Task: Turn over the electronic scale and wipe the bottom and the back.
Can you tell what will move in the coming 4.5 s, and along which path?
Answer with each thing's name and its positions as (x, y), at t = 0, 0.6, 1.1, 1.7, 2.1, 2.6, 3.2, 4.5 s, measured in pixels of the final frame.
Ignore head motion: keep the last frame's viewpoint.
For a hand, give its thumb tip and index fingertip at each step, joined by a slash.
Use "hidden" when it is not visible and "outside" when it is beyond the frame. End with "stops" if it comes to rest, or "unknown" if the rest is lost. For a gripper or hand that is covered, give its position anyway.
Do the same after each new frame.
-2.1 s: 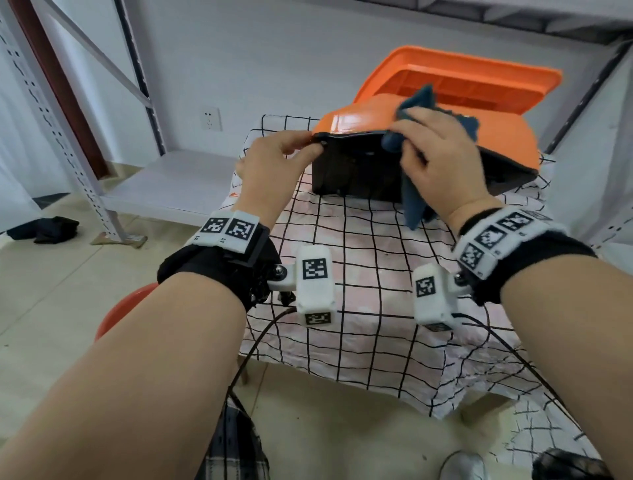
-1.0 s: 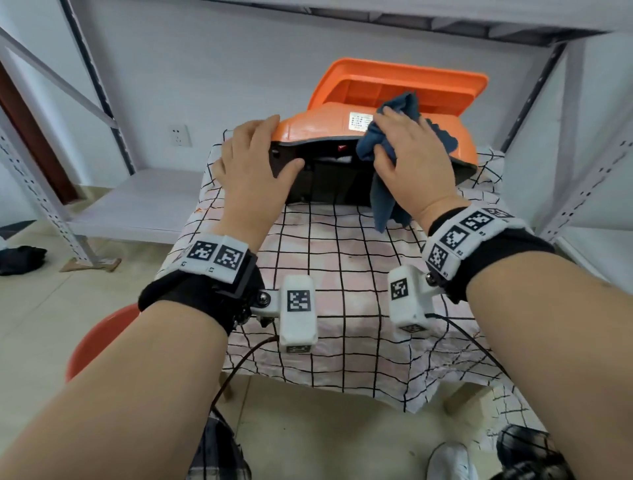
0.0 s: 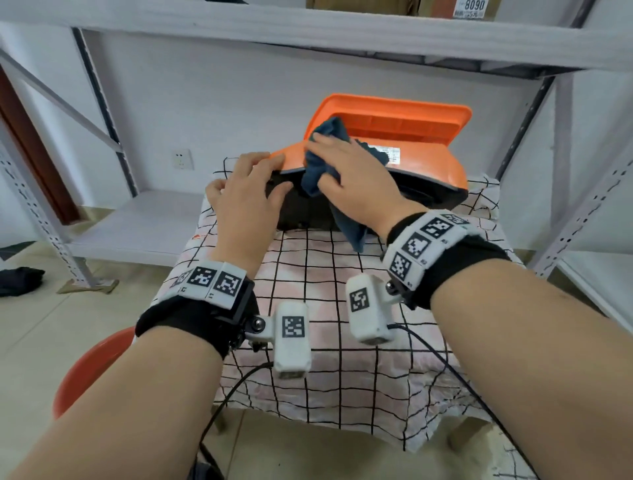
orange electronic scale: (376, 163) (374, 171) (376, 175) (370, 173) (375, 174) (370, 177) (356, 174) (362, 241)
blue cloth: (334, 173) (431, 213) (358, 161) (403, 149) (458, 201) (461, 199) (439, 176) (402, 310)
left hand: (286, 182)/(280, 160) (347, 186)/(321, 110) (345, 191)/(319, 118) (342, 108)/(343, 93) (337, 100)/(342, 102) (336, 105)/(342, 106) (314, 114)/(326, 109) (304, 250)/(305, 263)
right hand: (325, 172)/(309, 140) (429, 191)/(418, 180) (355, 158)/(340, 145) (404, 156)/(390, 138) (481, 159)/(470, 142) (480, 155)/(501, 140) (378, 135)/(372, 123) (411, 255)/(398, 243)

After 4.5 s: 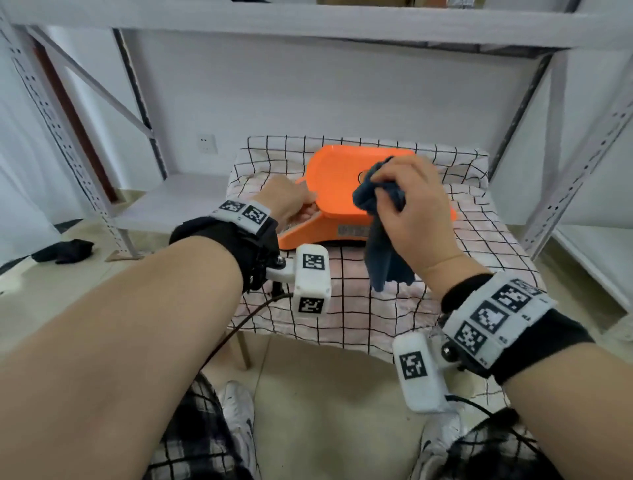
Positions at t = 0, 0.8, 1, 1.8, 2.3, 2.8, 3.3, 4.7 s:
blue cloth: (381, 228) (389, 226) (442, 232) (370, 264) (330, 263) (286, 288) (304, 274) (357, 245)
left hand: (314, 198)/(315, 206) (293, 171)/(300, 203) (313, 180)/(314, 206) (308, 189)/(309, 202) (254, 210)/(260, 215) (256, 194)/(260, 197) (265, 205)/(270, 210) (311, 198)/(313, 203)
right hand: (387, 189)/(377, 180) (346, 230)/(335, 217) (399, 237)/(392, 226) (347, 235)/(355, 225) (284, 257)/(284, 255) (270, 263)/(271, 262) (301, 241)/(300, 229) (385, 194)/(376, 212)

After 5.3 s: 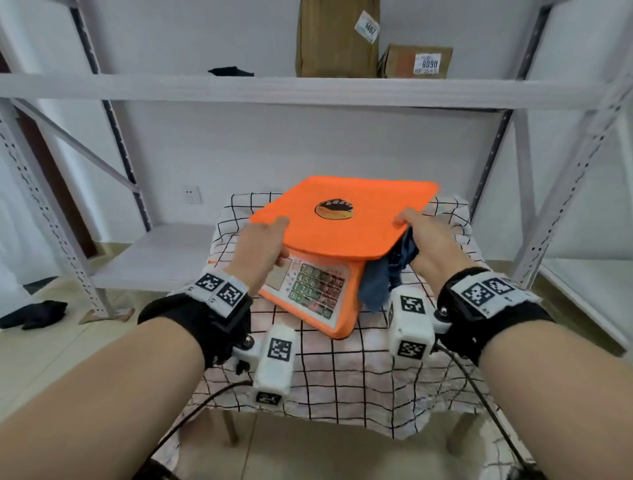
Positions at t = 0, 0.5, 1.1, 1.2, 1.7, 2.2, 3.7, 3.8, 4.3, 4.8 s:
orange electronic scale: (331, 242) (342, 261) (341, 262) (341, 259) (345, 253) (364, 255) (353, 243) stops
blue cloth: (388, 269) (431, 288) (365, 330) (353, 321) (379, 306) (422, 331) (403, 276) (392, 274) (210, 284) (99, 336)
left hand: (285, 219)/(286, 241) (298, 234)/(281, 223) (278, 233)/(256, 225) (287, 228)/(267, 230) (281, 236)/(281, 235) (311, 240)/(307, 245) (291, 212)/(289, 227) (299, 206)/(288, 206) (181, 242)/(196, 242) (95, 322)/(99, 317)
right hand: (392, 226)/(402, 220) (417, 240)/(425, 255) (377, 264)/(374, 274) (380, 259)/(374, 266) (406, 254)/(406, 264) (417, 283)/(439, 285) (412, 231)/(421, 233) (401, 219)/(418, 219) (184, 221)/(205, 210) (100, 311)/(109, 309)

